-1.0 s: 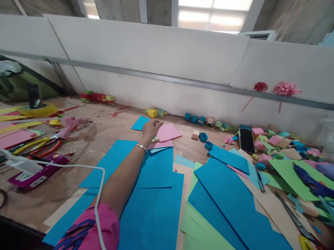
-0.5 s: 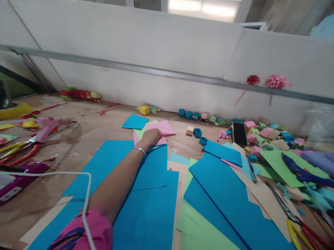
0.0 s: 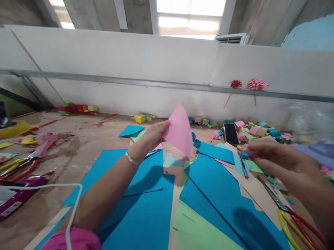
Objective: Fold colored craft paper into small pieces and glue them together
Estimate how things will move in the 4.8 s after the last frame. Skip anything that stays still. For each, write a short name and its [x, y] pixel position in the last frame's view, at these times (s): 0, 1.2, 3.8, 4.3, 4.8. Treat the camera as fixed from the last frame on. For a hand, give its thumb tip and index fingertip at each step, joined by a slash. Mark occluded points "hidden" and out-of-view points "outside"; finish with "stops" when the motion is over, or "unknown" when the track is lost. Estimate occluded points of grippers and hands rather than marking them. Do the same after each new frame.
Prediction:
pink paper square: [179, 131] [200, 190] [192, 207] stops
left hand: [170, 121]/[173, 129] [181, 181]/[180, 186] outside [195, 215]/[197, 231] [202, 234]/outside

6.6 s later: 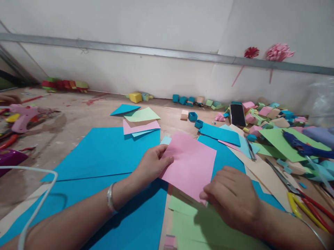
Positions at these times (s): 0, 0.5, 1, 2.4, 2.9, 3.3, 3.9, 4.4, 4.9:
pink paper square: [190, 165] [189, 161] [191, 164] [201, 180] [206, 174] [207, 167] [204, 170] [204, 163] [211, 165]
left hand: [176, 158]/[178, 150] [177, 157]/[177, 150] [180, 171]/[186, 165] [186, 181]/[195, 177] [186, 175]/[187, 175] [184, 170]/[185, 172] [183, 175]/[188, 173] [190, 166]/[194, 167] [209, 180]/[203, 167]
right hand: [206, 190]/[209, 197] [204, 220]/[185, 213] [206, 168]/[210, 174] [205, 160]/[204, 167] [210, 154]/[208, 157] [213, 151]/[211, 153] [212, 152]/[215, 157] [208, 148]/[211, 151] [207, 149]/[209, 154]

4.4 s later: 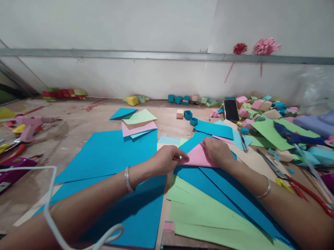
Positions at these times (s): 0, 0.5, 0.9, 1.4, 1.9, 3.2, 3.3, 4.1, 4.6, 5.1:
pink paper square: [198, 157] [205, 159] [202, 155] [197, 158] [201, 155] [207, 155] [208, 155] [205, 155] [202, 157] [206, 157]
left hand: [185, 161]/[189, 161] [203, 172]/[197, 161] [202, 193]/[209, 163] [214, 224]/[195, 172] [213, 200]/[207, 167] [211, 199]/[208, 163] [211, 198]/[208, 163] [206, 201]/[204, 165] [200, 193]/[186, 179] [208, 202]/[200, 165]
right hand: [202, 144]/[205, 146] [202, 145]/[203, 149] [202, 144]/[204, 149] [202, 145]/[204, 149] [201, 145]/[203, 150] [233, 178]/[223, 167] [242, 180]/[232, 169] [233, 177]/[227, 173] [216, 177]/[211, 175] [241, 173]/[229, 165]

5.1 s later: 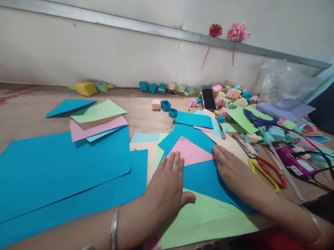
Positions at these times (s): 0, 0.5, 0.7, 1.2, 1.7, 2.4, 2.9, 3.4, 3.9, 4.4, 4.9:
pink paper square: [188, 152] [191, 156] [196, 150] [199, 164] [200, 132] [189, 159] [187, 149] [190, 142] [189, 134] [195, 156] [208, 177]
left hand: [195, 200]/[183, 162] [198, 200]/[185, 162] [196, 180]/[183, 150] [186, 153]/[182, 153] [165, 128]/[168, 135] [179, 149]/[179, 134] [169, 139]/[169, 130] [175, 134]/[170, 128] [172, 132]/[174, 138] [176, 156]/[186, 154] [183, 176]/[187, 180]
right hand: [222, 163]/[211, 156] [184, 143]/[181, 140] [190, 136]/[191, 138] [198, 147]/[201, 145] [211, 127]/[213, 127] [199, 144]/[208, 147] [197, 140]/[200, 121] unknown

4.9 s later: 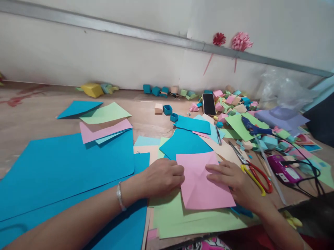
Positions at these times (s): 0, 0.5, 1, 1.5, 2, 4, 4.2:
pink paper square: [202, 181] [199, 172] [197, 175] [198, 174] [200, 178] [195, 186] [196, 193]
scissors with red and yellow handles: [245, 162] [245, 162] [245, 162] [245, 162] [245, 162] [263, 173] [220, 180]
left hand: [181, 179]/[184, 183] [190, 182]/[184, 186] [184, 172]/[181, 174] [181, 170]/[184, 162] [181, 165]/[185, 159] [188, 170]/[186, 169] [189, 166]/[184, 171]
right hand: [218, 180]/[207, 179] [217, 179]/[214, 180] [211, 179]/[217, 183] [217, 175]/[217, 174] [219, 173]/[222, 180] [245, 194]/[237, 170] [223, 203]/[216, 172]

